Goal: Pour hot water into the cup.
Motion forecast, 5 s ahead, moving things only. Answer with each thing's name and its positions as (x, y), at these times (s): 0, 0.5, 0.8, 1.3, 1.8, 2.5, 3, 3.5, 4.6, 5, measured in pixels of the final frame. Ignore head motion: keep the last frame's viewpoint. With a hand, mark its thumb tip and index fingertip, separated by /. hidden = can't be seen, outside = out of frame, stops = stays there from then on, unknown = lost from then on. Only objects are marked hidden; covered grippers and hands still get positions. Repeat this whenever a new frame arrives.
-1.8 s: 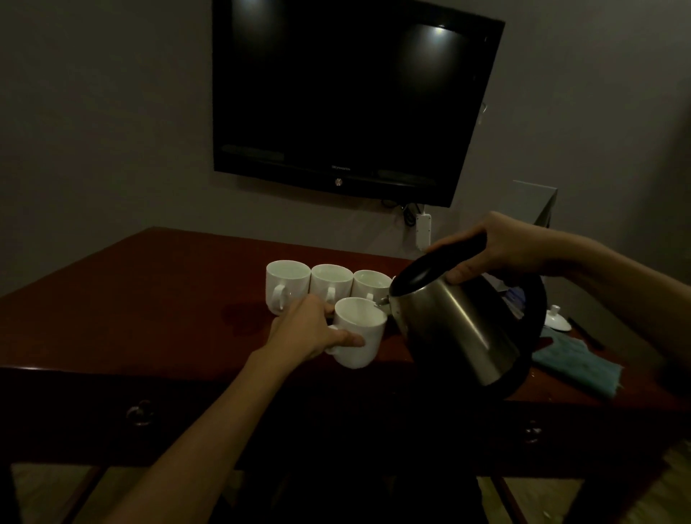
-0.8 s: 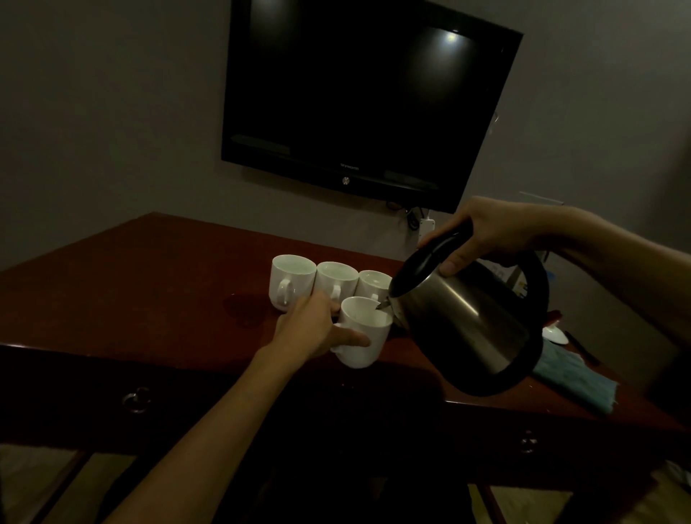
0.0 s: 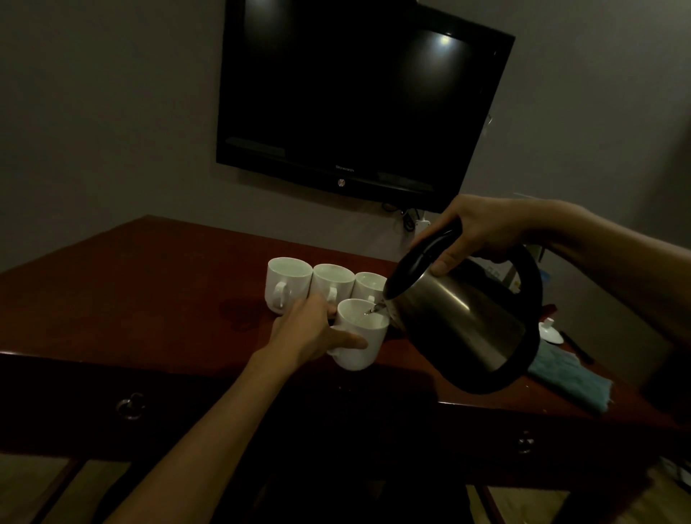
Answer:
right hand: (431, 268)/(406, 248) (432, 265)/(405, 248) (430, 264)/(404, 247) (426, 264)/(402, 246) (426, 262)/(402, 245) (423, 261)/(399, 245) stops

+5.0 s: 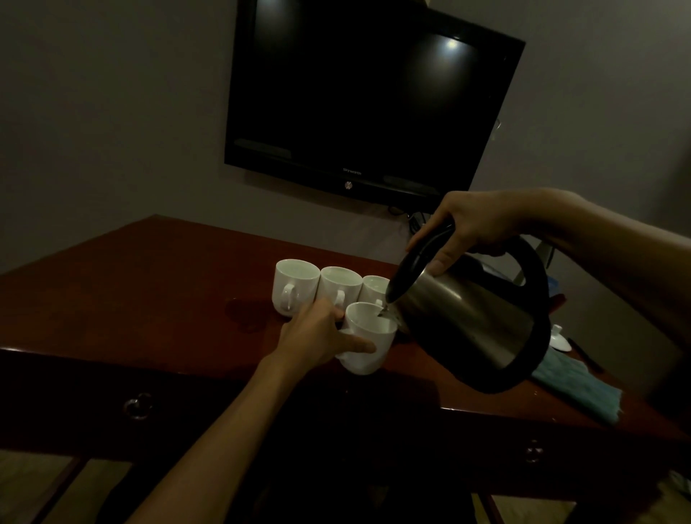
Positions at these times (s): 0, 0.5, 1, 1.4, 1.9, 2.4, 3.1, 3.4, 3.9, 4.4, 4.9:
stainless steel electric kettle: (468, 309) (468, 310) (468, 309) (468, 308) (467, 305) (465, 303) (462, 302) (460, 300) stops

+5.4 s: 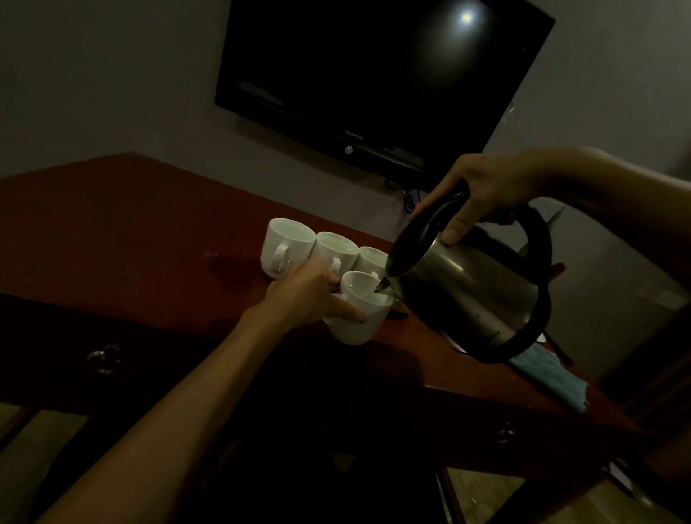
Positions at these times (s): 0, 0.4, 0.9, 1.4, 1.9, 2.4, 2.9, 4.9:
stainless steel electric kettle: (469, 279) (467, 277) (467, 277) (468, 277) (468, 276) (468, 277) (468, 277) (489, 270)
right hand: (446, 233)/(410, 214) (444, 232)/(409, 216) (443, 232)/(408, 214) (442, 231)/(407, 213) (442, 230)/(406, 214) (439, 235)/(405, 214) (441, 233)/(406, 214) (453, 218)/(416, 205)

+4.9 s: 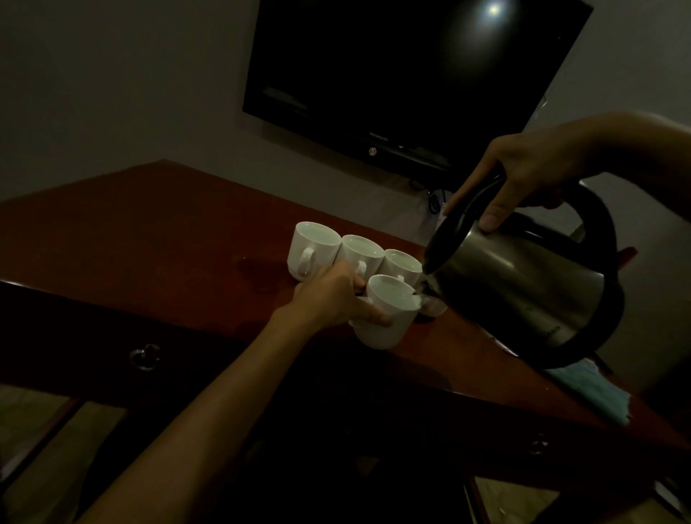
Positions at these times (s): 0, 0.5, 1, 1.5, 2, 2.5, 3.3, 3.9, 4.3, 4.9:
stainless steel electric kettle: (523, 276) (515, 275) (507, 275) (495, 304) (495, 323) (491, 328) (498, 330) (497, 330) (503, 331) (469, 325)
white ceramic mug: (387, 311) (386, 311) (386, 311) (386, 312) (385, 311) (385, 313) (322, 299) (285, 278) (272, 270) (260, 250)

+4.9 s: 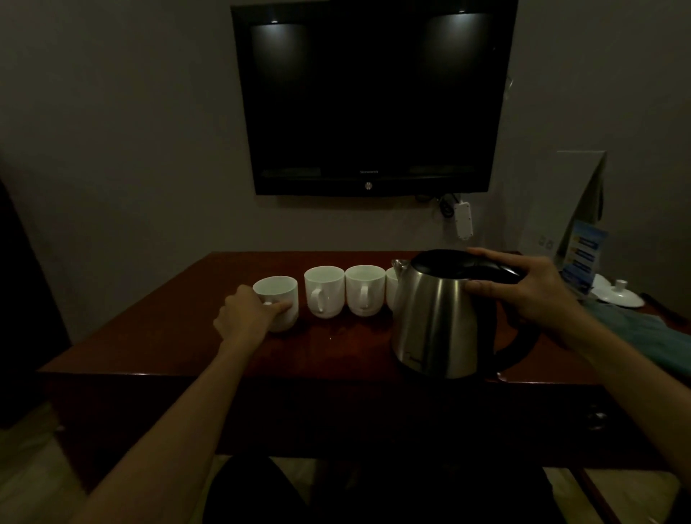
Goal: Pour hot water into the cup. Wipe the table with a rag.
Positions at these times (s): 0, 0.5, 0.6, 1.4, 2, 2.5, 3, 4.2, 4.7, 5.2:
stainless steel electric kettle: (449, 316) (449, 316) (448, 316) (503, 306) (529, 289) (526, 277) stops
blue-green rag: (646, 337) (646, 337) (646, 337) (646, 337) (646, 337) (646, 337) (646, 337) (642, 333) (616, 346) (607, 347)
left hand: (290, 300)/(254, 302) (295, 292)/(257, 291) (296, 292)/(259, 291) (304, 256)/(282, 266) (453, 296)/(445, 270) (523, 315)/(518, 281) (539, 326)/(532, 279) (632, 356)/(608, 342) (597, 365)/(572, 356) (574, 362)/(551, 347)
right hand: (475, 289)/(473, 249) (474, 289)/(472, 248) (474, 289)/(472, 248) (529, 277)/(531, 242) (551, 262)/(558, 236) (537, 252)/(549, 233) (574, 245)/(591, 230) (628, 351)/(622, 333) (589, 365)/(584, 346) (561, 364)/(558, 351)

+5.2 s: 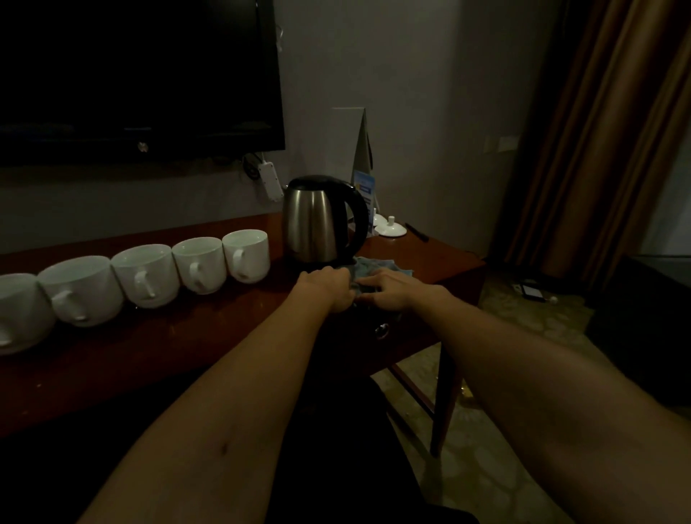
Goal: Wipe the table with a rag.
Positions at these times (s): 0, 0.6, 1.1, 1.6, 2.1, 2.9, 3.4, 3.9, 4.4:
blue-green rag: (373, 271) (347, 278) (288, 282) (224, 288) (155, 306) (35, 349) outside outside outside
left hand: (357, 290)/(343, 283) (332, 302)/(321, 288) (279, 313)/(267, 296) (234, 320)/(220, 309) (172, 342)/(173, 321) (46, 393)/(46, 378) outside outside outside
right hand: (351, 295)/(351, 284) (328, 305)/(327, 300) (275, 318)/(272, 309) (231, 326)/(228, 314) (166, 348)/(163, 335) (42, 397)/(30, 379) outside outside outside

